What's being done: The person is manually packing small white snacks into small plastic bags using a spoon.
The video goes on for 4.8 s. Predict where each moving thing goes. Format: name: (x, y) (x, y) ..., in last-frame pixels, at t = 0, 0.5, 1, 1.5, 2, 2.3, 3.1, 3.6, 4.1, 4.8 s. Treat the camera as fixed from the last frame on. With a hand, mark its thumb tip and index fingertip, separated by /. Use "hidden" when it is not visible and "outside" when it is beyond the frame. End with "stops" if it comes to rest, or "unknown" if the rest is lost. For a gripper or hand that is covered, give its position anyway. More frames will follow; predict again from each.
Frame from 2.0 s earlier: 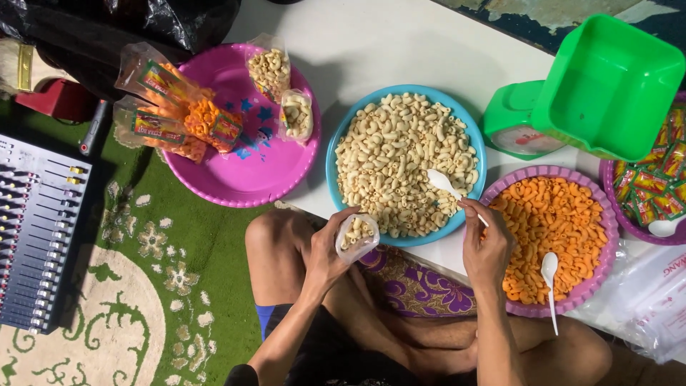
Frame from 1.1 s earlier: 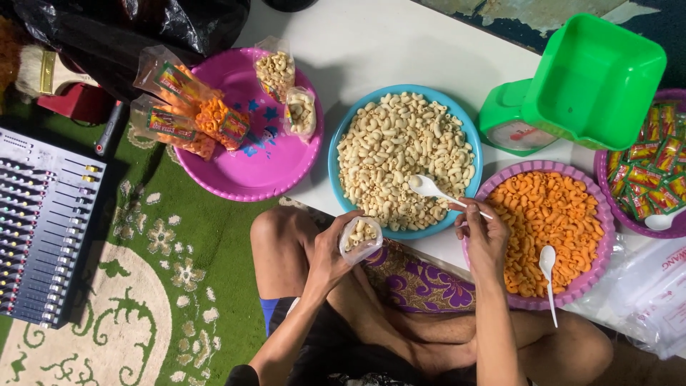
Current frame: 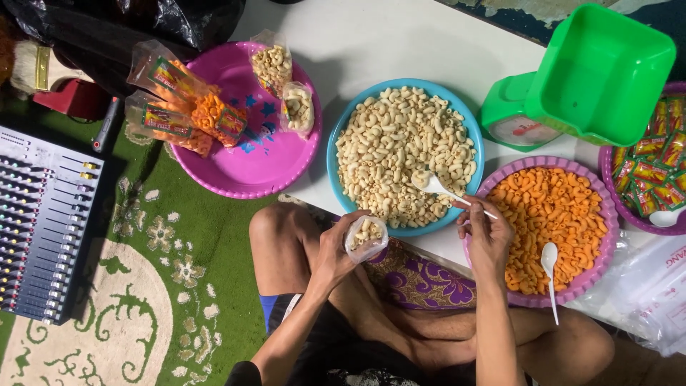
white plastic spoon: (450, 194) (468, 264) (433, 342) outside outside outside (461, 196) (443, 181) (441, 180) (457, 237)
small clear plastic bag of white snacks: (367, 237) (385, 268) (403, 319) (415, 361) (412, 359) (407, 345) (346, 240) (346, 219) (345, 225) (370, 253)
left hand: (381, 247)/(368, 212) (395, 277)/(388, 240) (417, 336)/(410, 291) outside/(424, 333) outside/(422, 333) (419, 377)/(417, 321) (369, 252)/(351, 219) (366, 228)/(353, 196) (369, 235)/(353, 201) (387, 272)/(372, 230)
right hand: (477, 207)/(464, 200) (503, 285)/(486, 274) (463, 381)/(449, 364) outside outside outside (483, 214)/(473, 205) (462, 197)/(452, 191) (465, 193)/(453, 186) (488, 254)/(474, 243)

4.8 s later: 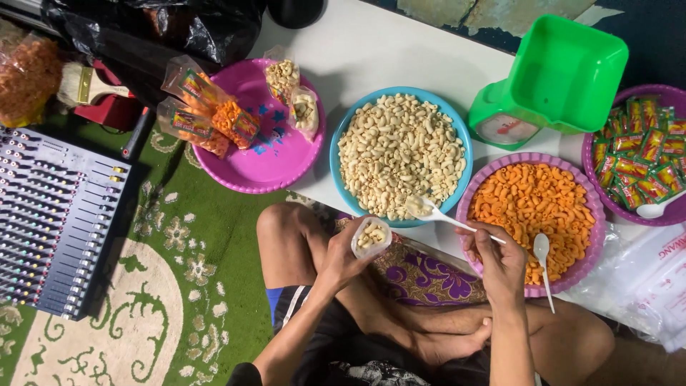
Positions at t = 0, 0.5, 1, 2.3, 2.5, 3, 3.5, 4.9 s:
white plastic spoon: (450, 221) (419, 299) (433, 327) (457, 219) (447, 197) (425, 186) (430, 189) (410, 324)
small clear plastic bag of white snacks: (371, 237) (392, 280) (403, 296) (371, 262) (365, 251) (367, 231) (364, 231) (391, 301)
left hand: (386, 254)/(372, 216) (408, 301)/(401, 261) (412, 313)/(408, 275) (381, 270)/(372, 244) (373, 261)/(363, 241) (376, 240)/(370, 220) (372, 241)/(364, 217) (410, 319)/(404, 279)
right hand: (478, 234)/(465, 226) (443, 327)/(430, 307) (468, 361)/(451, 343) (484, 235)/(472, 227) (468, 211)/(459, 205) (446, 196)/(436, 193) (456, 198)/(444, 193) (443, 358)/(428, 344)

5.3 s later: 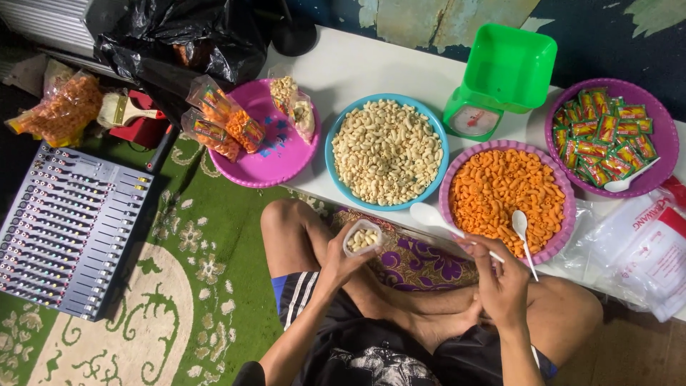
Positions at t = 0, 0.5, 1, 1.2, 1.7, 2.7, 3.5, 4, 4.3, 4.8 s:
white plastic spoon: (449, 227) (425, 171) (409, 155) (410, 155) (421, 171) (408, 251) (402, 256) (399, 245) (449, 182) (429, 158)
small clear plastic bag of white snacks: (363, 238) (340, 212) (336, 190) (339, 189) (349, 198) (385, 245) (386, 247) (385, 241) (373, 225) (353, 183)
left hand: (380, 251)/(368, 226) (358, 219)/(343, 204) (354, 193)/(336, 182) (357, 194)/(340, 182) (360, 207)/(346, 183) (389, 257)/(379, 228) (391, 261)/(384, 231) (389, 259)/(385, 227) (377, 241)/(370, 213) (363, 191)/(353, 172)
right hand: (476, 250)/(467, 238) (443, 183)/(434, 178) (427, 161)/(416, 159) (428, 160)/(420, 157) (446, 180)/(437, 172) (435, 283)/(423, 265) (438, 282)/(415, 265) (431, 262)/(409, 252) (468, 197)/(464, 187) (442, 172)/(436, 170)

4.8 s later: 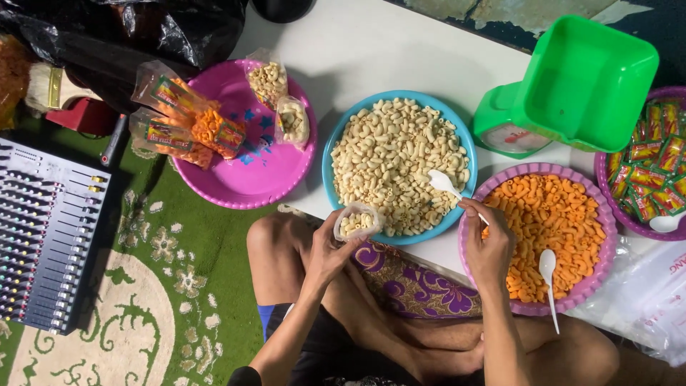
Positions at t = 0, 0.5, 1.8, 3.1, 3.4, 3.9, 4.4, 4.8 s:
white plastic spoon: (453, 191) (440, 193) (433, 308) (431, 371) (492, 309) (453, 201) (439, 192) (434, 193)
small clear plastic bag of white snacks: (357, 223) (354, 221) (393, 282) (398, 334) (383, 302) (360, 248) (361, 229) (358, 236)
left hand: (369, 236)/(357, 207) (373, 241)/(356, 205) (384, 296)/(385, 266) (406, 361)/(398, 311) (389, 324)/(378, 282) (367, 265)/(353, 232) (369, 241)/(355, 209) (365, 249)/(351, 216)
right hand: (469, 213)/(460, 207) (463, 209)/(451, 204) (463, 343)/(456, 322) outside (524, 347)/(516, 327) (469, 218)/(462, 207) (457, 207)/(447, 201) (455, 202)/(443, 194)

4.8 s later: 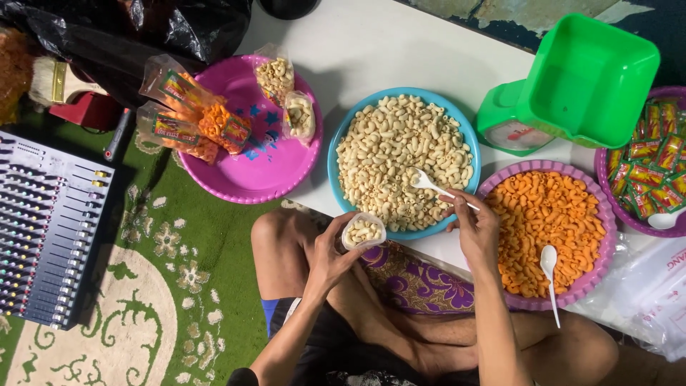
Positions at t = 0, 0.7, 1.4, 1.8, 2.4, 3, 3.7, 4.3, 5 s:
white plastic spoon: (439, 190) (458, 252) (440, 361) (427, 365) (483, 248) (457, 202) (455, 208) (454, 298) (438, 367)
small clear plastic bag of white snacks: (363, 232) (383, 263) (400, 318) (399, 320) (374, 272) (372, 239) (374, 243) (394, 280) (405, 321)
left hand: (371, 245)/(357, 211) (393, 285)/(380, 239) (407, 342)/(400, 291) (407, 347)/(401, 295) (387, 298)/(375, 258) (382, 258)/(368, 221) (382, 262)/(370, 227) (395, 296)/(389, 258) (412, 349)/(409, 298)
right hand: (460, 198)/(448, 190) (496, 269)/(480, 258) outside/(465, 380) outside/(448, 381) (503, 265)/(492, 255) (474, 220)/(466, 211) (478, 226)/(466, 215) (489, 324)/(477, 306) outside/(462, 384)

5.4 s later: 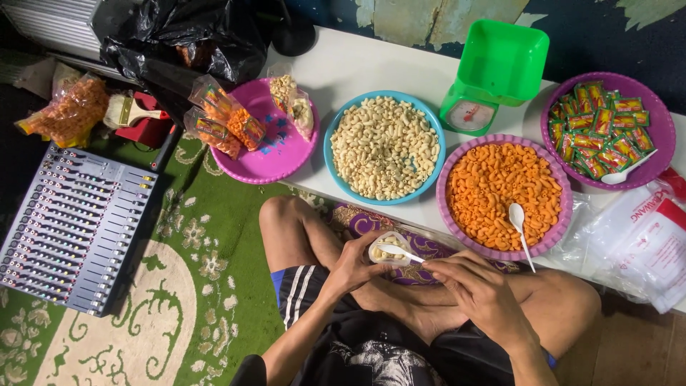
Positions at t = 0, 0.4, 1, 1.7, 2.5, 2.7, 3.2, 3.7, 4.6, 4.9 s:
white plastic spoon: (406, 254) (407, 247) (402, 245) (447, 212) (428, 155) (424, 154) (421, 160) (434, 188) (404, 250) (466, 240)
small clear plastic bag of white snacks: (389, 250) (387, 245) (383, 238) (384, 244) (371, 202) (365, 186) (358, 190) (373, 207) (385, 244) (389, 252)
left hand: (396, 265)/(392, 231) (392, 261)/(388, 227) (385, 256)/(387, 226) (387, 261)/(385, 231) (374, 217)/(369, 187) (370, 201)/(362, 175) (363, 203)/(354, 177) (375, 223)/(368, 193) (385, 262)/(383, 227) (389, 274)/(392, 235)
right hand: (436, 279)/(424, 262) (437, 269)/(426, 257) (435, 259)/(418, 248) (476, 225)/(465, 217) (438, 167)/(433, 164) (438, 162)/(430, 160) (441, 168)/(433, 164) (461, 194)/(451, 189) (443, 279)/(426, 265) (504, 260)/(497, 250)

